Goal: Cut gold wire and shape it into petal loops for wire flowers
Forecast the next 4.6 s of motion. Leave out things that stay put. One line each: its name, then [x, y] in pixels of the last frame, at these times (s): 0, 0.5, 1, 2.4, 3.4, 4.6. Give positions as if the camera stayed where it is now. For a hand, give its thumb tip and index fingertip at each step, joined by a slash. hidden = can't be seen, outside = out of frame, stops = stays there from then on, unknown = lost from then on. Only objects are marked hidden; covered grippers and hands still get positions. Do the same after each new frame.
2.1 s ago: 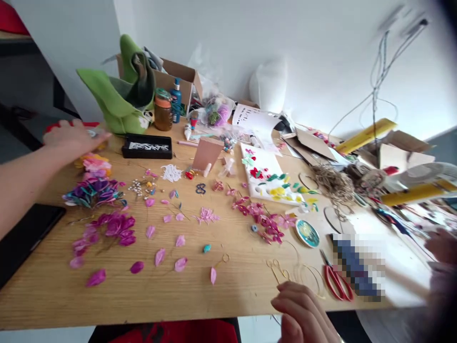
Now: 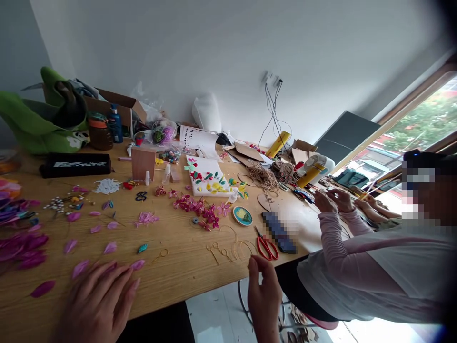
length of thin gold wire: [243, 252] [243, 252] [243, 252] [243, 252] [243, 252] [233, 239]
twisted gold wire loop: [211, 250] [210, 249] [209, 248] [152, 247] stops
twisted gold wire loop: [217, 248] hidden hidden [166, 243] [163, 241] [163, 241]
twisted gold wire loop: [225, 253] hidden hidden [170, 249] stops
left hand: [135, 286]/[139, 269] [134, 281]/[135, 262] [138, 281]/[135, 253] [148, 290]/[155, 263] [142, 268]/[141, 245] [135, 275]/[138, 251]
right hand: [251, 261]/[250, 259] [199, 263]/[195, 257] [206, 260]/[210, 246] [164, 282]/[170, 257] [168, 274]/[175, 248] [238, 231]/[237, 231]

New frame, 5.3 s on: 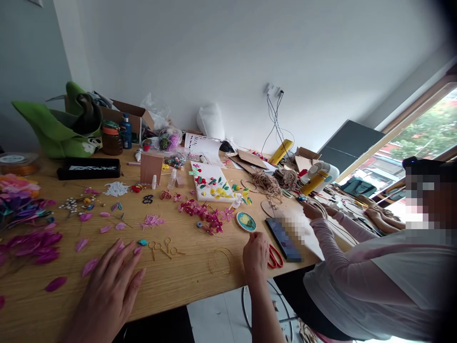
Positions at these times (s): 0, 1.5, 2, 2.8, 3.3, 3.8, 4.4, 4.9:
length of thin gold wire: [248, 238] [120, 316] [110, 330] [132, 253] [143, 198] [132, 208] [133, 207] [134, 211]
left hand: [143, 276]/[145, 251] [127, 302]/[130, 316] [122, 313]/[130, 320] [143, 245]/[145, 259] [138, 206]/[135, 214] [139, 208]/[137, 217] [139, 207]/[142, 213] [138, 199]/[144, 214]
right hand: [253, 234]/[250, 236] [145, 306]/[136, 320] [140, 314]/[129, 331] [153, 246]/[146, 254] [164, 194]/[159, 197] [146, 212]/[139, 212] [145, 211]/[141, 215] [148, 217]/[144, 220]

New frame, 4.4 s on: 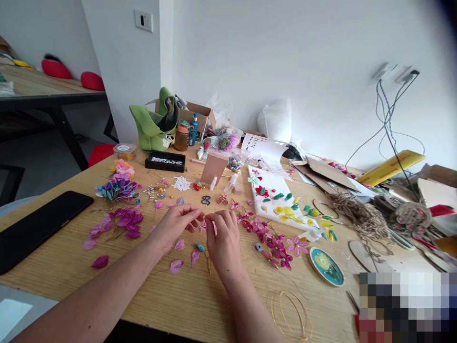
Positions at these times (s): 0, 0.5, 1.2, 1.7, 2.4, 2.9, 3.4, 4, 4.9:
left hand: [205, 213]/[204, 219] [205, 205]/[206, 221] [207, 209]/[209, 220] [205, 206]/[212, 218] [209, 213]/[214, 218] [207, 217]/[204, 222] [203, 215]/[199, 221] [204, 216]/[198, 223] [205, 209]/[209, 222]

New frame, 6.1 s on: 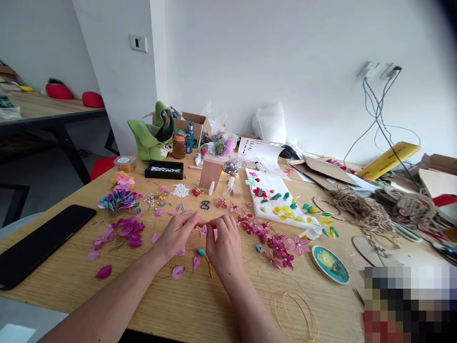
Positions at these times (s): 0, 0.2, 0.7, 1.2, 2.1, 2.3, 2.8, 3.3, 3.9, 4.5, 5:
left hand: [201, 214]/[209, 226] [200, 214]/[208, 226] [202, 215]/[209, 227] [203, 226]/[205, 223] [202, 220]/[204, 217] [203, 221]/[205, 218] [204, 220]/[206, 219] [200, 215]/[201, 212] [201, 214]/[202, 212] [202, 221]/[208, 209] [200, 219]/[206, 210]
right hand: [213, 225]/[208, 230] [213, 226]/[208, 231] [212, 225]/[208, 231] [206, 223]/[204, 229] [204, 224]/[204, 229] [203, 224]/[203, 229] [204, 223]/[202, 228] [207, 220]/[202, 227] [204, 224]/[204, 231] stops

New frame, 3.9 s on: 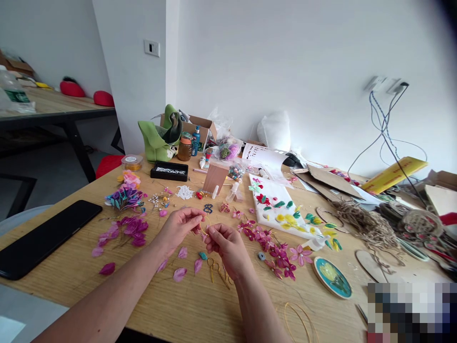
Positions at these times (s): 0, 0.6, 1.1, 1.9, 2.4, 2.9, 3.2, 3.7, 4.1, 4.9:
left hand: [206, 217]/[207, 215] [208, 225]/[213, 213] [206, 222]/[211, 214] [206, 222]/[211, 218] [206, 221]/[211, 220] [207, 222]/[210, 219] [208, 221]/[210, 221] [208, 223]/[211, 218] [209, 225]/[210, 225] [209, 226]/[209, 226]

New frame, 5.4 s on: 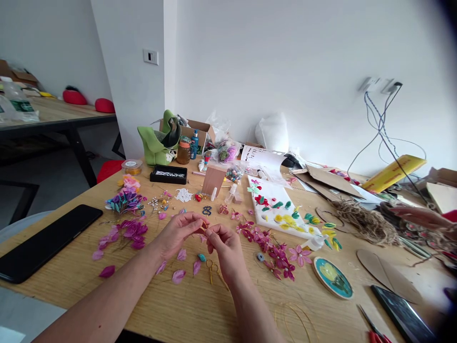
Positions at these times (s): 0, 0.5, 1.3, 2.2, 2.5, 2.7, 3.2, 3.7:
length of thin gold wire: [206, 227] [208, 231] outside outside outside outside outside outside
left hand: [205, 222]/[208, 225] [205, 219]/[206, 224] [218, 242]/[218, 235] [256, 289]/[264, 289] [257, 297]/[264, 293] [258, 305]/[267, 297] [257, 312]/[263, 301] [261, 327]/[265, 299]
right hand: [206, 229]/[207, 238] [214, 231]/[215, 238] outside outside outside outside outside outside

